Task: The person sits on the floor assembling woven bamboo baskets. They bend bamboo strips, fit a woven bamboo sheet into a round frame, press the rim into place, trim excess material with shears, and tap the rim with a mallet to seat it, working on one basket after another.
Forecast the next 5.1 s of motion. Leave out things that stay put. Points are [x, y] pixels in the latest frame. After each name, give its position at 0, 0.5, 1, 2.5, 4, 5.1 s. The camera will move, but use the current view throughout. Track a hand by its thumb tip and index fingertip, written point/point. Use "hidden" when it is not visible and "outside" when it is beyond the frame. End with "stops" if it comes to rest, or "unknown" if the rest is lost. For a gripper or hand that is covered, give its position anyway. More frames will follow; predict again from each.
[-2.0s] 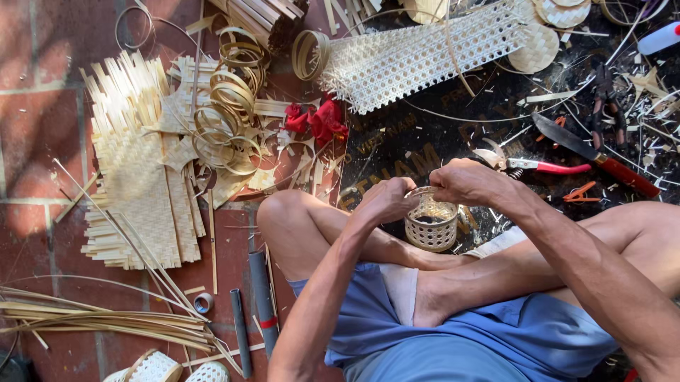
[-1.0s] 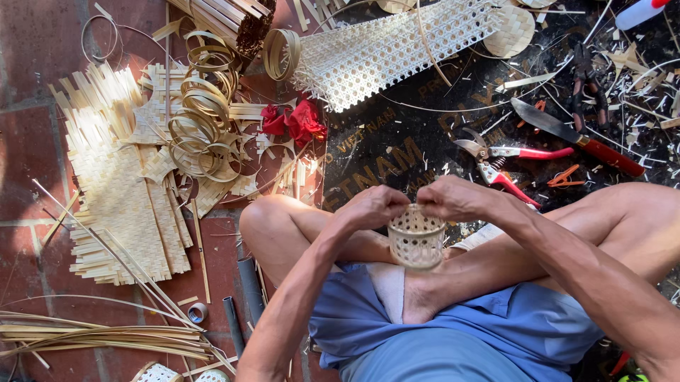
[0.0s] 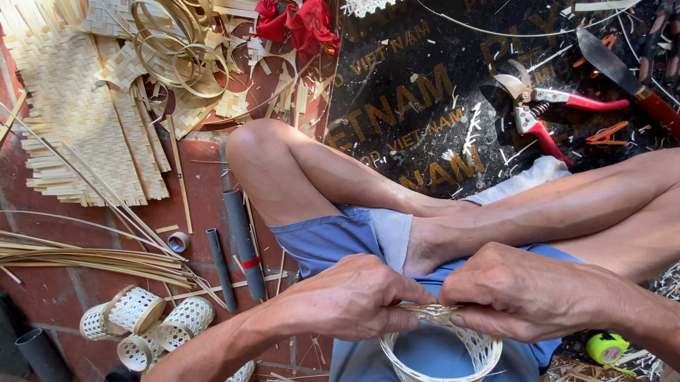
small woven bamboo basket: [441, 348] [439, 352] [436, 357] [451, 322] [415, 150] [415, 136]
left hand: [408, 322]/[438, 306] [412, 320]/[428, 313] [397, 329]/[413, 316] [412, 307]/[425, 277] [396, 164]/[392, 136] [399, 147]/[392, 123]
right hand: [460, 327]/[465, 313] [456, 332]/[468, 316] [464, 341]/[475, 326] [466, 294]/[477, 288] [440, 152]/[443, 136] [437, 123]/[441, 114]

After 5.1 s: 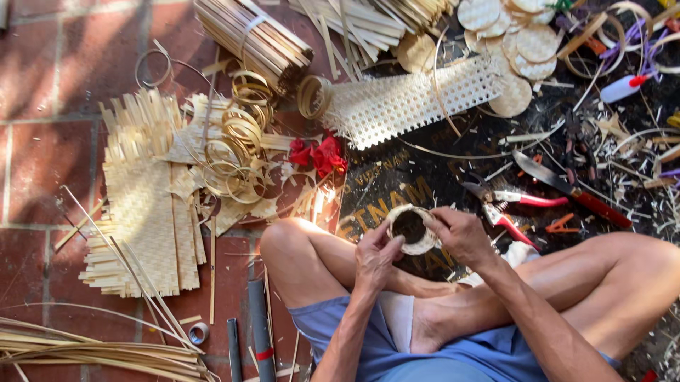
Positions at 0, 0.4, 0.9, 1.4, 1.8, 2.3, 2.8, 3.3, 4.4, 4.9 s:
round woven bamboo disc: [510, 95] [510, 95] [507, 98] [554, 97] [423, 228] [417, 227] [410, 228] [407, 227] [411, 223] [416, 224]
right hand: [428, 218]/[430, 210] [428, 229]/[426, 209] [497, 101]/[508, 101] [571, 88]/[582, 80] [444, 230]/[443, 222] [440, 233]/[440, 228] [430, 228]/[433, 224] [419, 238]/[435, 211] [417, 228]/[429, 210] [412, 232]/[424, 212]

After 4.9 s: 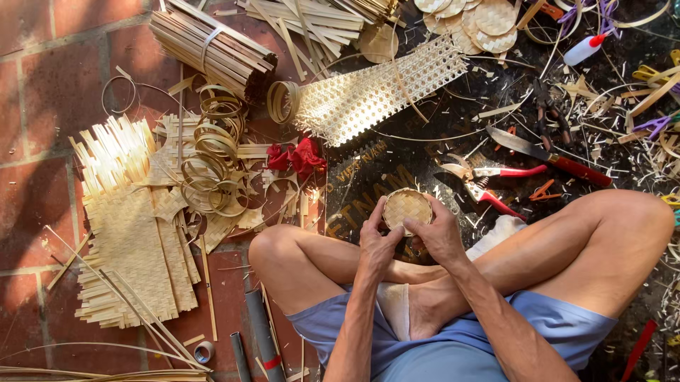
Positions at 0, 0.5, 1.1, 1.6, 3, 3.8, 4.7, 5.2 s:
small woven bamboo basket: [407, 212] [403, 211] [407, 213] [420, 222] [409, 231] [404, 259] [415, 271] [407, 253]
round woven bamboo disc: [407, 212] [403, 211] [407, 213] [421, 225] [409, 236] [405, 260] [415, 273] [405, 247]
left hand: [401, 227]/[383, 198] [398, 226]/[381, 193] [390, 210]/[381, 197] [405, 215]/[403, 195] [399, 216]/[398, 203] [385, 239]/[385, 221] [401, 249]/[398, 231] [420, 286]/[403, 274]
right hand: [404, 220]/[413, 199] [401, 215]/[416, 194] [405, 214]/[418, 195] [410, 206]/[409, 185] [411, 214]/[401, 204] [408, 235]/[400, 215] [413, 242]/[407, 228] [431, 274]/[430, 260]

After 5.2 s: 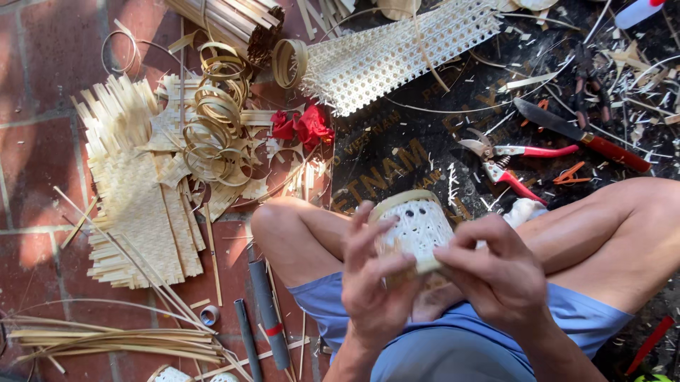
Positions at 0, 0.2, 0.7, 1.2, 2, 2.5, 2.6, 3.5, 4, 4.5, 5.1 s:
small woven bamboo basket: [412, 236] [406, 207] [406, 223] [414, 224] [419, 214] [419, 213] [419, 212] [424, 205] [412, 194] [406, 194] [406, 194]
round woven bamboo disc: [412, 226] [409, 218] [408, 230] [415, 230] [421, 218] [420, 216] [421, 215] [426, 207] [415, 196] [406, 195] [406, 195]
thin curved bamboo strip: [422, 45] [422, 45] [422, 45] [422, 45] [422, 45] [422, 45] [422, 45] [422, 45] [419, 27] [373, 206] hidden
left hand: [424, 270]/[407, 257] [399, 199]/[389, 189] [405, 211]/[392, 208] [400, 235]/[387, 228] [409, 230]/[396, 228] [410, 225]/[397, 223] [406, 220]/[392, 215] [411, 205]/[404, 201] [393, 192]/[386, 186] [354, 144]/[370, 138] [399, 186]/[407, 182]
right hand: [436, 259]/[437, 245] [410, 196]/[411, 187] [409, 217]/[419, 208] [430, 230]/[438, 222] [433, 231]/[442, 209] [437, 228]/[442, 209] [444, 212]/[448, 198] [440, 187]/[438, 185] [438, 74]/[440, 75] [453, 200]/[464, 164] [493, 182]/[499, 170]

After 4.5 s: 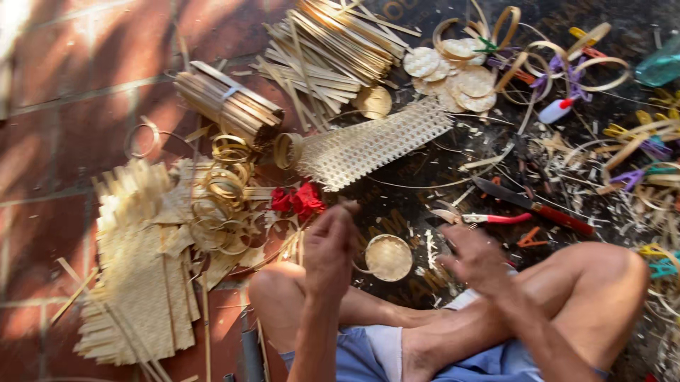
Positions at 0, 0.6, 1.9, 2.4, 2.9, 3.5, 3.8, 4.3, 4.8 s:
thin curved bamboo strip: [359, 267] hidden [350, 279] [399, 277] [365, 286] [320, 299] [322, 303] [340, 282] [378, 298]
red-handled pruning shears: [470, 221] [474, 225] [452, 220] stops
dark pliers: [531, 170] [531, 170] [531, 170] [531, 170] [524, 160] [460, 265] [435, 288] [442, 327] [461, 284]
left hand: [342, 214]/[356, 208] [382, 250]/[389, 246] [230, 302]/[249, 300] [323, 343]/[338, 342] [336, 313]/[339, 309] [384, 287]/[389, 284] [394, 291]/[394, 287] [407, 319]/[400, 317] [298, 321]/[300, 325]
right hand: [436, 262]/[441, 229] [470, 245]/[474, 233] [440, 240]/[437, 226] [447, 233]/[433, 229] [511, 173]/[528, 164] [475, 284]/[466, 269] [464, 301]/[458, 289] [480, 362]/[467, 362] [475, 327]/[477, 313]

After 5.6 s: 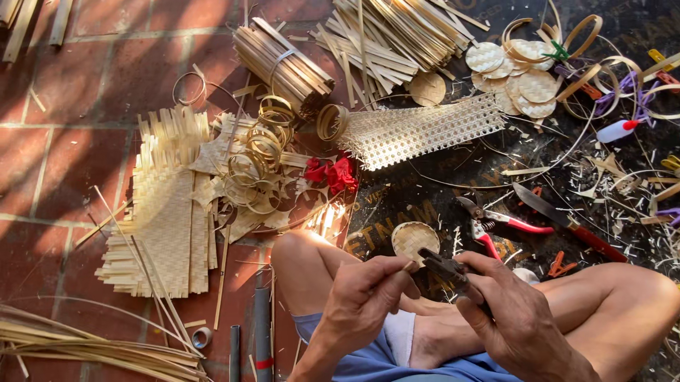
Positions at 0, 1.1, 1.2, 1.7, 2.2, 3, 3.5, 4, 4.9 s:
small woven bamboo basket: [415, 243] [415, 243] [415, 243] [415, 243] [415, 243] [415, 243] [417, 250] [413, 267] [413, 266]
round woven bamboo disc: [415, 243] [415, 243] [415, 243] [415, 243] [415, 243] [415, 243] [418, 252] [412, 269] [414, 269]
thin curved bamboo strip: [407, 266] [369, 260] [345, 262] [337, 254] [366, 292] [426, 297] [506, 265] [468, 289] hidden
dark pliers: [455, 276] [447, 309] [450, 301] [439, 290] [583, 179] [584, 190] stops
left hand: [402, 276]/[414, 265] [412, 292]/[412, 294] [412, 287]/[410, 285] [385, 279]/[386, 277] [266, 289]/[287, 281] [349, 319]/[358, 319] [399, 246]/[395, 237] [383, 270]/[392, 253] [403, 296]/[411, 284]
right hand: [459, 299]/[464, 277] [456, 328]/[454, 349] [450, 330]/[459, 319] [439, 304]/[445, 302] [568, 184]/[590, 185] [503, 324]/[495, 320] [638, 290]/[597, 281] [576, 289]/[551, 287] [431, 295]/[431, 289]

